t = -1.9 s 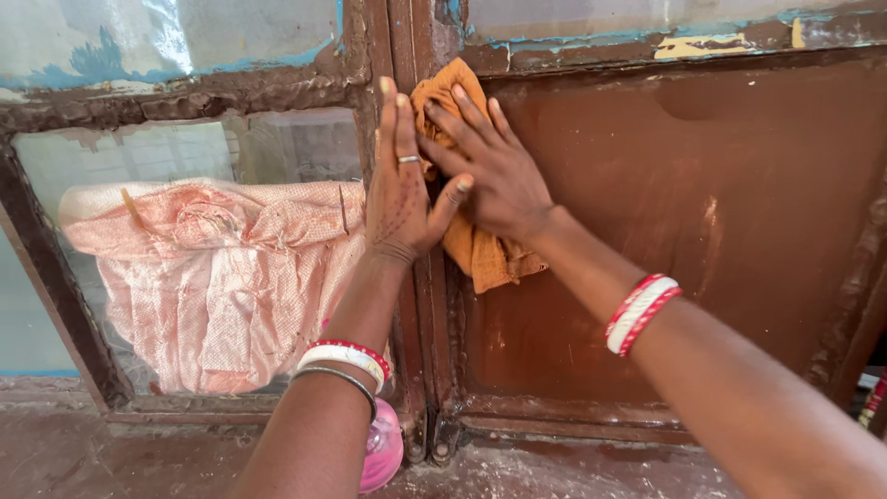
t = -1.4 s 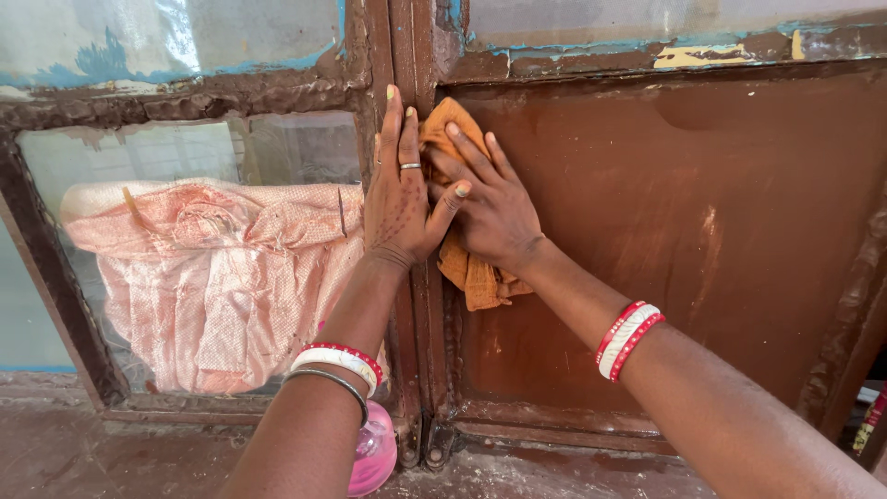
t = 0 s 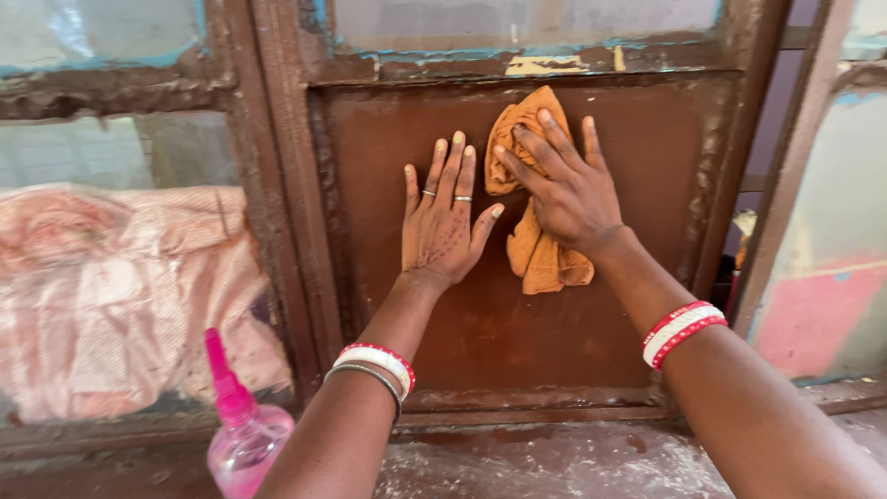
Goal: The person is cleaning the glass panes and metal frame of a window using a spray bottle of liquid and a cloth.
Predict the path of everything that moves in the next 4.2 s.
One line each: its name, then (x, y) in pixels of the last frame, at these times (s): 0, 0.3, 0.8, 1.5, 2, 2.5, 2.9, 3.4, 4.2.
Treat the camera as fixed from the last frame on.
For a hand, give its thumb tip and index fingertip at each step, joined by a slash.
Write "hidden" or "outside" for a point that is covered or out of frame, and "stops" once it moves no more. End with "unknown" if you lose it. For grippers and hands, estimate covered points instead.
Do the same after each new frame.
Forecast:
orange cloth: (541, 189) (611, 173) (651, 175) (663, 197) (658, 220) (650, 226) (637, 239) (563, 261) (560, 287)
left hand: (499, 206)/(468, 146) (502, 204)/(471, 147) (501, 208)/(473, 151) (502, 211)/(472, 156) (502, 224)/(472, 167) (508, 243)/(477, 179) (511, 245)/(476, 178) (513, 255)/(478, 179) (497, 266)/(467, 190)
right hand: (539, 181)/(503, 149) (615, 167)/(582, 125) (655, 161)/(640, 120) (664, 189)/(649, 145) (662, 205)/(644, 164) (651, 215)/(638, 173) (607, 230)/(628, 183) (541, 259)/(556, 205) (557, 289)/(534, 250)

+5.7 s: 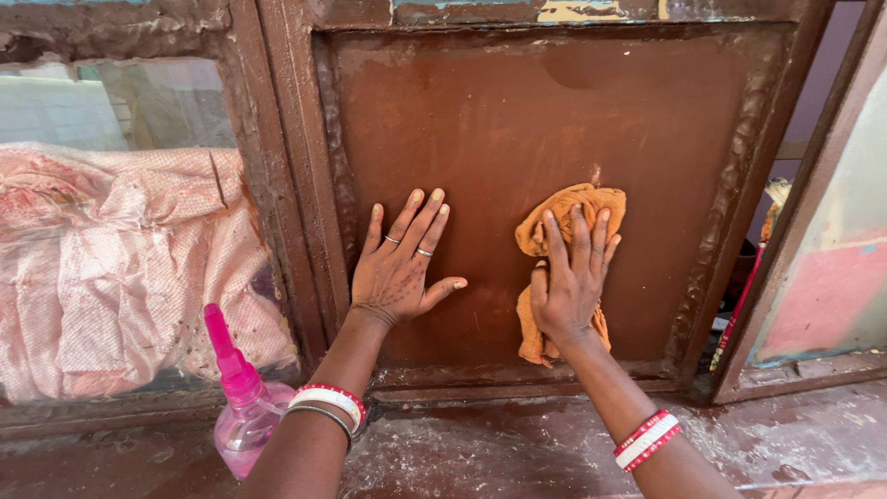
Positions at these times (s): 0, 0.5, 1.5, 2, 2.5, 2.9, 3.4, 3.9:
orange cloth: (565, 266) (498, 277) (443, 213) (442, 225) (442, 259) (441, 282) (451, 311) (505, 310)
left hand: (467, 284)/(442, 205) (465, 290)/(437, 205) (405, 234)/(372, 168) (403, 234)/(375, 172) (404, 238)/(376, 178) (405, 260)/(378, 202) (415, 299)/(384, 243) (473, 305)/(448, 247)
right hand: (545, 269)/(551, 212) (480, 279)/(468, 228) (430, 206)/(396, 163) (431, 224)/(398, 177) (427, 261)/(398, 223) (421, 290)/(410, 268) (428, 318)/(414, 298) (494, 307)/(465, 282)

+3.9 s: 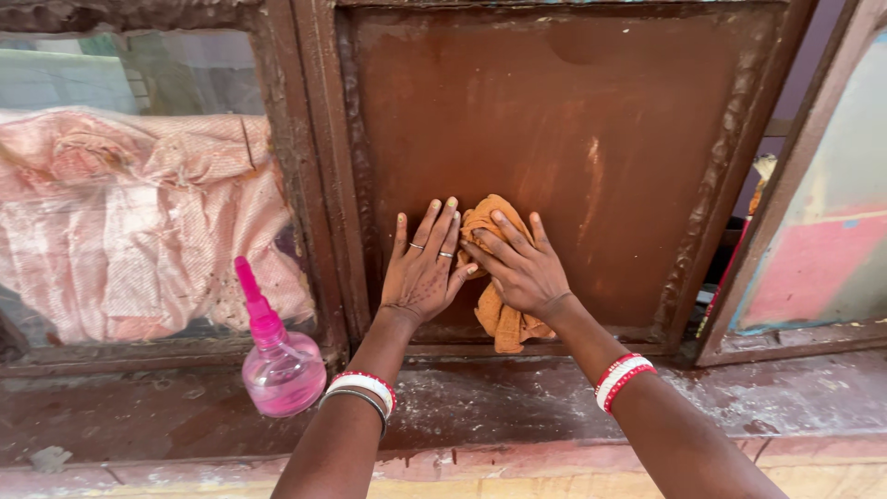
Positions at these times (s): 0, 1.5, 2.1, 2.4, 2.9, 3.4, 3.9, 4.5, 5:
orange cloth: (504, 273) (611, 258) (563, 256) (616, 266) (621, 264) (570, 262) (551, 262) (648, 243) (637, 225)
left hand: (475, 266)/(454, 213) (538, 267)/(516, 198) stops
right hand: (495, 270)/(468, 246) (607, 254)/(606, 208) (558, 255)/(540, 221) (611, 265)/(595, 233) (619, 266)/(605, 228) (556, 262)/(556, 219) (545, 262)/(537, 224) (649, 230)/(639, 194) (638, 214)/(640, 168)

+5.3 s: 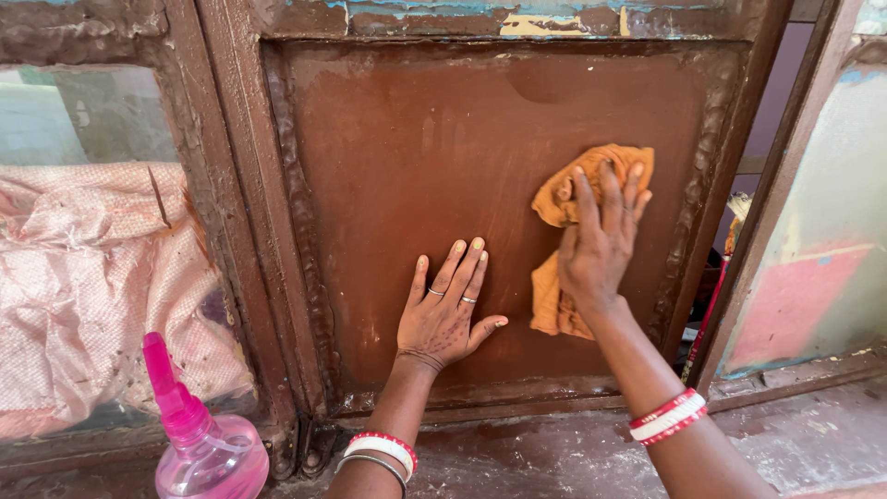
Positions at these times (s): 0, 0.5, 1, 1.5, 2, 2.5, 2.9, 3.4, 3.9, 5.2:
orange cloth: (585, 236) (541, 233) (642, 223) (649, 233) (626, 285) (574, 196) (568, 145) (643, 155) (655, 195) (536, 180)
left hand: (506, 319)/(481, 251) (493, 300)/(483, 252) (518, 237)/(504, 172) (539, 152)/(518, 78) (537, 154)/(514, 83) (529, 152)/(516, 86) (528, 154)/(512, 88) (532, 153)/(513, 87) (534, 154)/(515, 88) (540, 190)/(505, 95)
right hand: (584, 222)/(581, 171) (537, 227)/(514, 190) (641, 207)/(632, 161) (646, 222)/(643, 172) (626, 278)/(631, 228) (573, 190)/(562, 130) (563, 127)/(548, 59) (652, 131)/(661, 63) (659, 172)/(671, 115) (522, 158)/(517, 112)

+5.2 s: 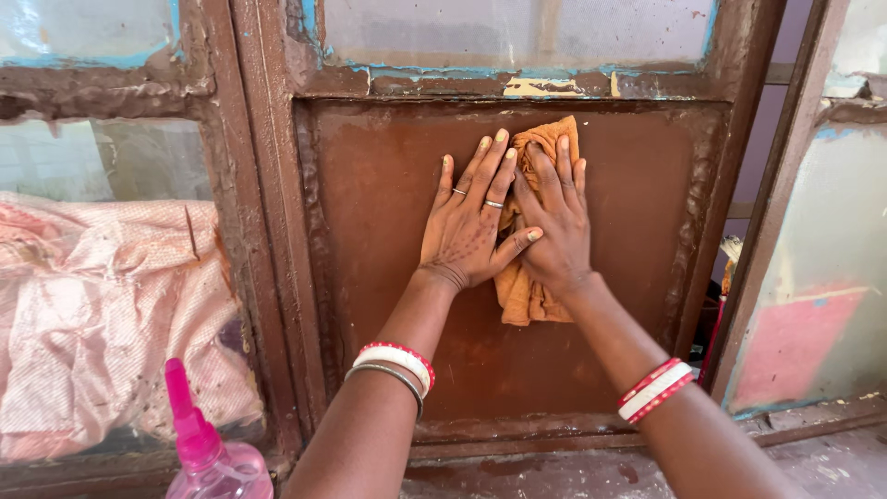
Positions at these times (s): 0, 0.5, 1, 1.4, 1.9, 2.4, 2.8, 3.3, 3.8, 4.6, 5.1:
orange cloth: (538, 222) (611, 231) (505, 221) (438, 213) (417, 268) (415, 311) (417, 347) (423, 385) (456, 399) (583, 371) (629, 363)
left hand: (542, 232)/(509, 147) (503, 240)/(499, 173) (446, 235)/(438, 165) (397, 241)/(372, 164) (392, 251)/(356, 181) (380, 307)/(354, 244) (376, 344)/(348, 288) (379, 377)/(357, 311) (420, 394)/(401, 331) (553, 388)/(545, 322) (569, 337)/(563, 275)
right hand: (525, 201)/(520, 160) (609, 211)/(607, 152) (479, 214)/(492, 145) (396, 208)/(413, 144) (379, 266)/(371, 221) (375, 314)/(361, 278) (373, 354)/(357, 319) (373, 394)/(364, 359) (416, 412)/(402, 394) (576, 384)/(551, 346) (620, 357)/(603, 317)

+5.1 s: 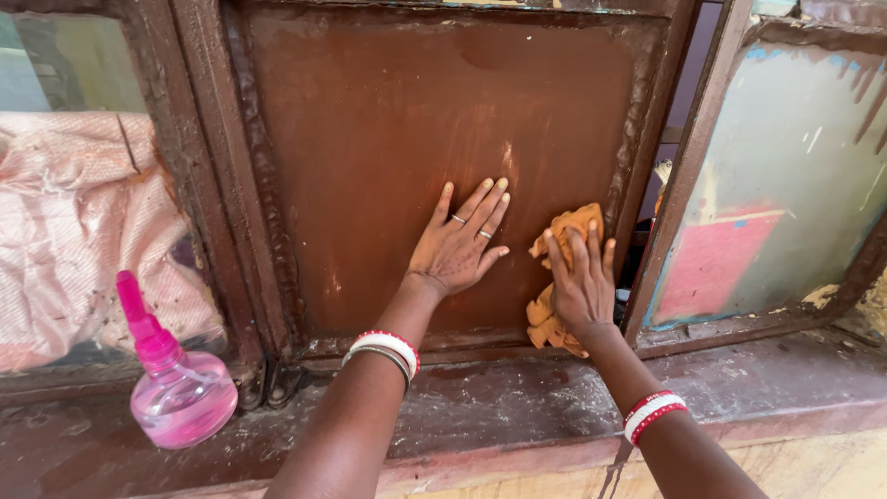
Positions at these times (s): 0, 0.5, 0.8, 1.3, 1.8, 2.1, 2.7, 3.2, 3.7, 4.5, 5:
orange cloth: (565, 277) (574, 243) (595, 155) (603, 153) (591, 210) (583, 234) (571, 274) (593, 212) (584, 247) (591, 224) (598, 239)
left hand: (508, 251)/(505, 193) (519, 183)/(509, 119) (517, 181)/(509, 119) (518, 180)/(509, 119) (516, 180)/(509, 121) (514, 181)/(506, 124) (500, 209)/(493, 158) stops
right hand: (559, 273)/(544, 235) (575, 226)/(570, 184) (603, 136)/(599, 84) (604, 133)/(625, 79) (591, 192)/(610, 147) (583, 215)/(602, 175) (574, 268)/(577, 228) (596, 198)/(610, 145) (579, 238)/(597, 194) (596, 210)/(609, 158) (599, 227)/(624, 178)

